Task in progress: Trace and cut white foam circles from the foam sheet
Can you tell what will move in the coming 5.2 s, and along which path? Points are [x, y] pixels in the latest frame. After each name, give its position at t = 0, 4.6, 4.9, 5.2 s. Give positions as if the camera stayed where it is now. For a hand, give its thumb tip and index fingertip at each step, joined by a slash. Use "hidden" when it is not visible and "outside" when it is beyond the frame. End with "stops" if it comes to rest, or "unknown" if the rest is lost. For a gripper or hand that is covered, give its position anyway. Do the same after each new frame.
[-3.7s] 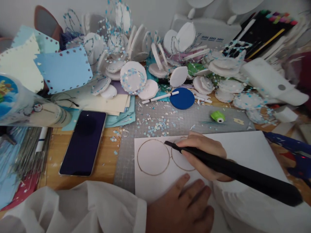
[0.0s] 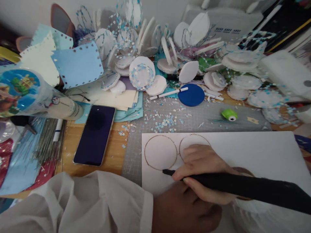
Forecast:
black utility knife: [228, 184] [175, 210] [226, 198] [240, 182]
right hand: [188, 178]/[176, 182] [161, 185]/[148, 185] [185, 176]/[181, 172] [194, 165]/[190, 163]

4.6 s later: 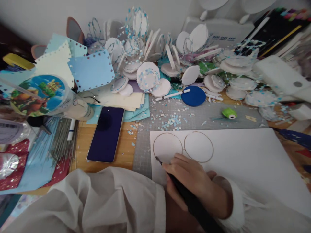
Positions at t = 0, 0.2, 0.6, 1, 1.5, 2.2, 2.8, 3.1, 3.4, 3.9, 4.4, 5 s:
black utility knife: [187, 196] [232, 181] [243, 168] [229, 140] [231, 147] [230, 151] [218, 138] [219, 138] [219, 133] [218, 135] [213, 133] [214, 132]
right hand: [171, 177]/[160, 176] [194, 166]/[191, 162] [201, 157]/[198, 155] [204, 147]/[195, 140] [202, 160]/[205, 149] [198, 163]/[202, 154] [190, 154]/[194, 148] [190, 150]/[196, 148] [195, 143]/[201, 142] [190, 149]/[195, 145] [187, 148]/[193, 144] [190, 147]/[195, 143]

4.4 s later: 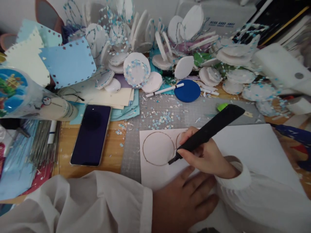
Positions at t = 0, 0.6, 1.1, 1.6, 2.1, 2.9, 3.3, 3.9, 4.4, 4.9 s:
black utility knife: [205, 133] [206, 132] [208, 131] [208, 130] [215, 133] [225, 156] [236, 165] [214, 180] [211, 181] [208, 180]
left hand: outside/[218, 197] [211, 228]/[219, 198] [210, 225]/[218, 198] [208, 218]/[218, 198] [208, 212]/[219, 199] stops
right hand: [177, 150]/[183, 145] [180, 149]/[186, 144] [183, 144]/[188, 141] [182, 146]/[186, 141] [185, 147]/[192, 142] [193, 141]/[199, 138] [199, 141]/[202, 133] [190, 156]/[187, 153] [188, 158]/[183, 155] [184, 155]/[179, 155]

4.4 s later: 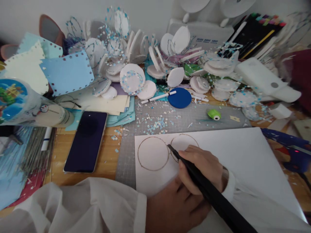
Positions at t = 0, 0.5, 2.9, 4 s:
black utility knife: [201, 183] [200, 182] [202, 186] [204, 190]
left hand: [202, 217]/[213, 203] [203, 215]/[210, 203] [201, 223]/[212, 204] [201, 226]/[210, 203]
right hand: [181, 161]/[175, 158] [177, 158]/[172, 159] [178, 165]/[186, 175] [178, 163]/[180, 166]

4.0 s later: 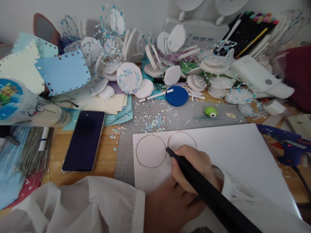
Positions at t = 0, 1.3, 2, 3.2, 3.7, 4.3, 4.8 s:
black utility knife: [200, 184] hidden [211, 130] [202, 142] [197, 139] [196, 136] [200, 132]
left hand: [198, 220]/[207, 198] [199, 218]/[209, 199] outside/[209, 197] [200, 220]/[208, 196] [198, 213]/[209, 197] [202, 232]/[209, 197] [198, 217]/[209, 196]

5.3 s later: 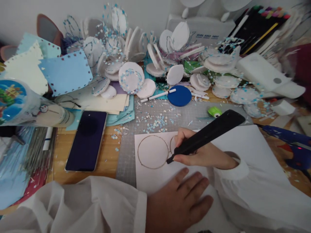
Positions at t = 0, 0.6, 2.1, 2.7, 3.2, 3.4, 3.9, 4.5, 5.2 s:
black utility knife: [204, 136] [201, 131] [181, 117] [183, 119] [195, 113] [170, 110] [169, 113] [169, 113] [194, 104]
left hand: [201, 217]/[212, 199] [199, 213]/[212, 199] [203, 210]/[212, 199] [204, 206]/[211, 199] [203, 209]/[211, 200] [202, 209]/[212, 201] [203, 209]/[211, 201] [201, 207]/[211, 200] [201, 210]/[211, 200]
right hand: [173, 159]/[179, 148] [178, 149]/[182, 142] [152, 123]/[167, 129] [151, 126]/[165, 131] [161, 116]/[173, 124] [145, 121]/[159, 124] [140, 131]/[152, 129] [144, 130]/[154, 127] [167, 103]/[182, 115]

